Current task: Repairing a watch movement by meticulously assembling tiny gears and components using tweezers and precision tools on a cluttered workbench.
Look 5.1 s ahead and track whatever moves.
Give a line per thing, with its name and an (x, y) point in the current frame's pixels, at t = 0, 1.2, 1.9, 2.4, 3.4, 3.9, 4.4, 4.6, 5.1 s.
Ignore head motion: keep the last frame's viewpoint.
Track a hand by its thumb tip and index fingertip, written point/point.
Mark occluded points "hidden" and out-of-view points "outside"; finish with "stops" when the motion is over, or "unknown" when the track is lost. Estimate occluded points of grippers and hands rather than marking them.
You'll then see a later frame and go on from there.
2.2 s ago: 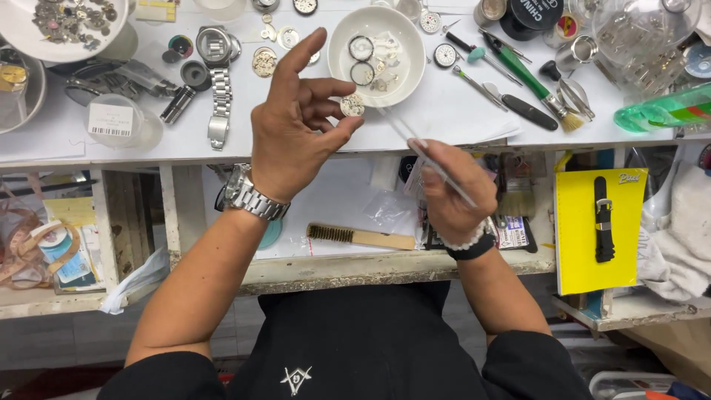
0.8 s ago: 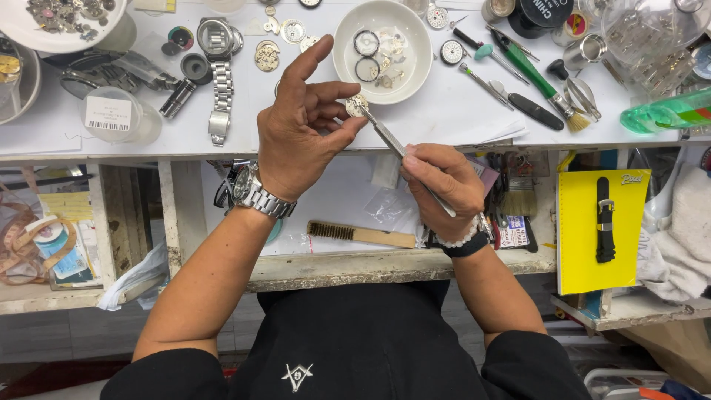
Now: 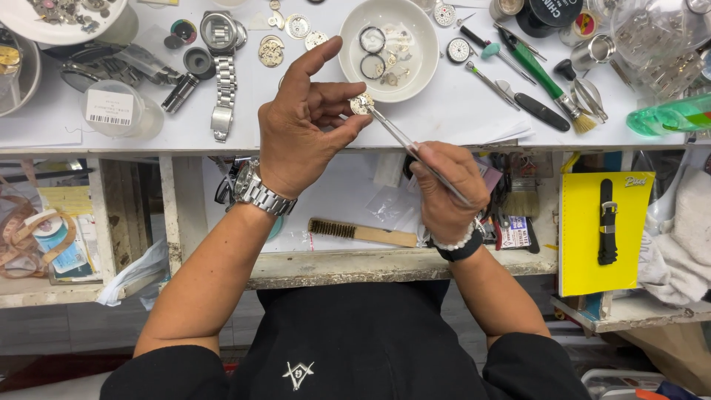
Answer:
steel tweezers: (419, 156) (429, 151) (427, 151) (475, 127) (368, 136) (351, 139) (371, 159) stops
round watch movement plate: (361, 104) (361, 104) (361, 103) (360, 104) (274, 112) stops
left hand: (370, 119)/(331, 45) (368, 119)/(329, 46) (369, 119)/(330, 47) (367, 122)/(331, 56) (292, 119)/(259, 111) (286, 119)/(244, 102) (288, 122)/(243, 99) stops
right hand: (413, 164)/(424, 151) (424, 159)/(438, 145) (423, 159)/(433, 145) (471, 133)/(483, 119) (357, 135)/(362, 121) (340, 138)/(342, 122) (360, 163)/(370, 149) (358, 167)/(365, 153) (357, 167)/(362, 155)

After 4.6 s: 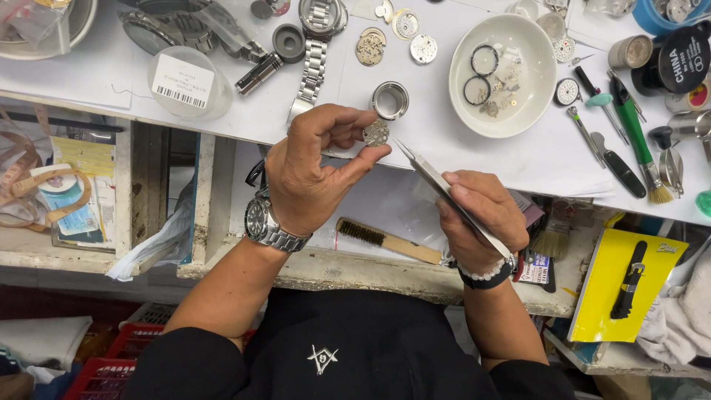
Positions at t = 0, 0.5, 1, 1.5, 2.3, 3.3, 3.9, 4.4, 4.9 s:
steel tweezers: (454, 199) (453, 202) (443, 208) (471, 168) (492, 90) (467, 119) (461, 181) (538, 190) (574, 187)
round watch movement plate: (375, 132) (376, 134) (380, 132) (438, 74) outside (441, 22) (433, 80) (517, 91) (534, 97)
steel ring movement holder: (390, 100) (390, 100) (390, 100) (390, 100) (390, 100) (390, 100) (390, 100) (395, 108) (427, 112)
left hand: (381, 144)/(350, 112) (384, 149)/(350, 112) (390, 153)/(351, 107) (405, 173)/(385, 160) (404, 172)/(386, 161) (404, 171)/(395, 165) (406, 138)/(382, 75) (397, 129)/(402, 63) (450, 135)/(448, 59)
right hand: (437, 201)/(453, 192) (438, 203)/(452, 195) (429, 210)/(438, 208) (455, 175)/(462, 168) (483, 82)/(488, 71) (453, 111)/(459, 98) (447, 176)/(450, 172) (524, 182)/(532, 178) (560, 181)/(584, 179)

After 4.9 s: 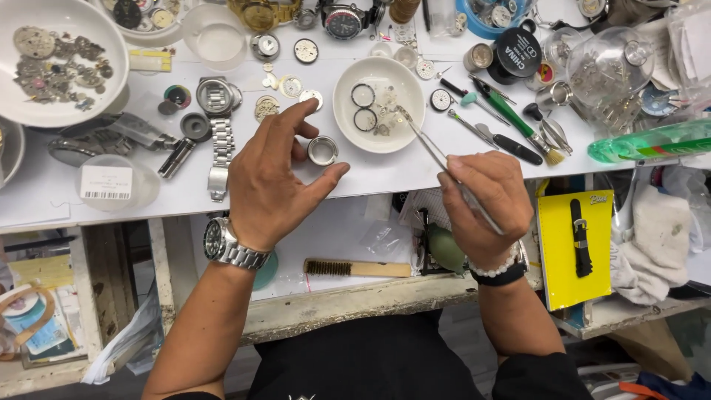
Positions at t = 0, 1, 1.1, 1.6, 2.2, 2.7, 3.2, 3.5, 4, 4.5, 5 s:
steel tweezers: (451, 173) (467, 138) (463, 143) (480, 165) (462, 167) (455, 164) (464, 174) (478, 175) (470, 160) (452, 169) (415, 186)
round watch movement plate: (402, 113) (390, 99) stops
left hand: (344, 161)/(312, 106) (333, 159)/(302, 108) (334, 160)/(303, 108) (336, 159)/(306, 109) (330, 152)/(305, 130) (327, 154)/(314, 135) (330, 157)/(307, 167) (316, 159)/(309, 155) (340, 180)/(311, 184) (338, 178)/(309, 176) (337, 203)/(306, 206)
right hand: (442, 172)/(452, 165) (460, 133)/(469, 127) (456, 139)/(467, 131) (486, 172)/(483, 156) (452, 164)/(466, 163) (446, 164)/(455, 157) (455, 163)/(465, 152) (470, 169)/(480, 153) (464, 153)/(472, 144) (447, 158)/(455, 145) (394, 152)/(408, 145)

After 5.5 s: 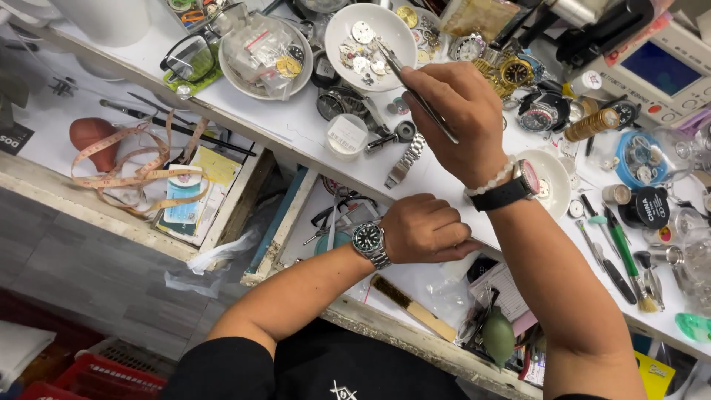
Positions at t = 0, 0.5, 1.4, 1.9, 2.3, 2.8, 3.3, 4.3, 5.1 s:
steel tweezers: (417, 92) (402, 83) (426, 78) (587, 231) (534, 275) (522, 274) (522, 273) (520, 268) (512, 273)
round silver watch movement plate: (362, 32) (362, 32) (378, 19) (512, 164) (486, 223) (473, 221) stops
left hand: (483, 241)/(454, 234) (480, 240)/(455, 231) (481, 241)/(455, 234) (488, 241)/(466, 235) (486, 238)/(476, 230) (491, 240)/(479, 232) (488, 242)/(477, 233) (491, 241)/(480, 234) (501, 236)/(506, 217)
right hand: (408, 92)/(404, 74) (393, 83)/(387, 64) (414, 79)/(415, 57) (590, 235)/(583, 216) (541, 286)/(536, 267) (529, 283)/(522, 265) (530, 283)/(522, 266) (531, 283)/(524, 266) (520, 282)/(511, 264)

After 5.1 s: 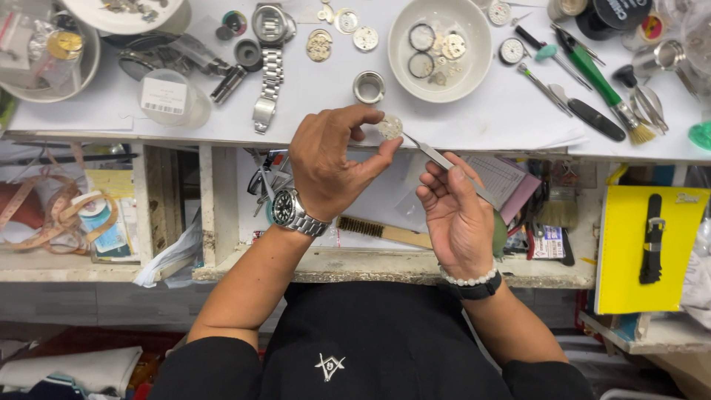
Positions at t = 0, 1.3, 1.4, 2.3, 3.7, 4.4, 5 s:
steel tweezers: (448, 167) (424, 189) (429, 183) (392, 211) (446, 197) (429, 190) (431, 188)
round silver watch movement plate: (390, 127) (345, 143) (367, 137) (384, 127) (386, 123) stops
round brassy watch movement plate: (319, 46) (319, 46) (319, 46) hidden (405, 128) stops
left hand: (395, 136)/(378, 114) (348, 150)/(328, 136) (370, 141)/(357, 130) (380, 136)/(377, 124) (382, 131)/(374, 132) (384, 127)/(367, 134) (386, 129)/(363, 142)
right hand: (457, 174)/(446, 156) (419, 191)/(412, 187) (420, 185)/(419, 176) (390, 219)/(388, 206) (436, 203)/(436, 193) (425, 191)/(421, 190) (427, 193)/(425, 187)

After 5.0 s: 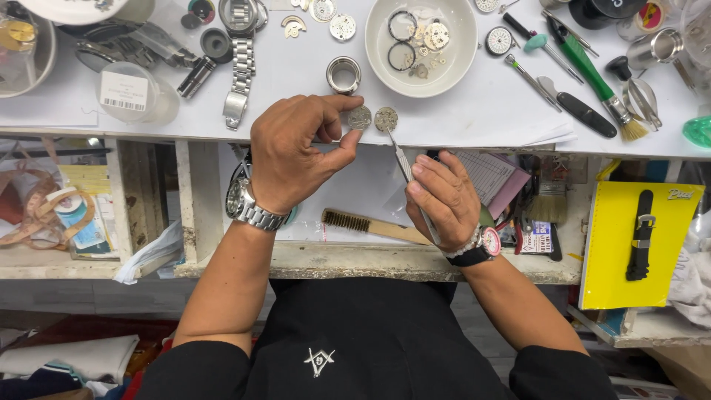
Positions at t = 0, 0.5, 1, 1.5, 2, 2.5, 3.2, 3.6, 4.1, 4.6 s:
steel tweezers: (412, 187) (413, 187) (413, 193) (323, 105) (434, 155) (431, 188) outside outside (92, 15) outside
round silver watch movement plate: (359, 117) (362, 120) (357, 126) (320, 154) (343, 129) (342, 131) hidden hidden hidden hidden
round brassy watch movement plate: (386, 119) (386, 118) (383, 119) (277, 45) (273, 42) (273, 42) hidden hidden hidden hidden
left hand: (362, 126)/(336, 141) (366, 127)/(339, 141) (360, 129)/(334, 151) (335, 128)/(313, 153) (348, 134)/(324, 152) (343, 133)/(325, 146) (338, 132)/(324, 131) (334, 130)/(328, 130) (337, 127)/(331, 121) (327, 126)/(322, 127)
right hand: (408, 191)/(405, 185) (409, 192)/(405, 188) (409, 199)/(405, 198) (315, 99)/(306, 96) (417, 153)/(428, 130) (410, 174)/(421, 163) (125, 15)/outside outside (99, 25)/(48, 8) outside

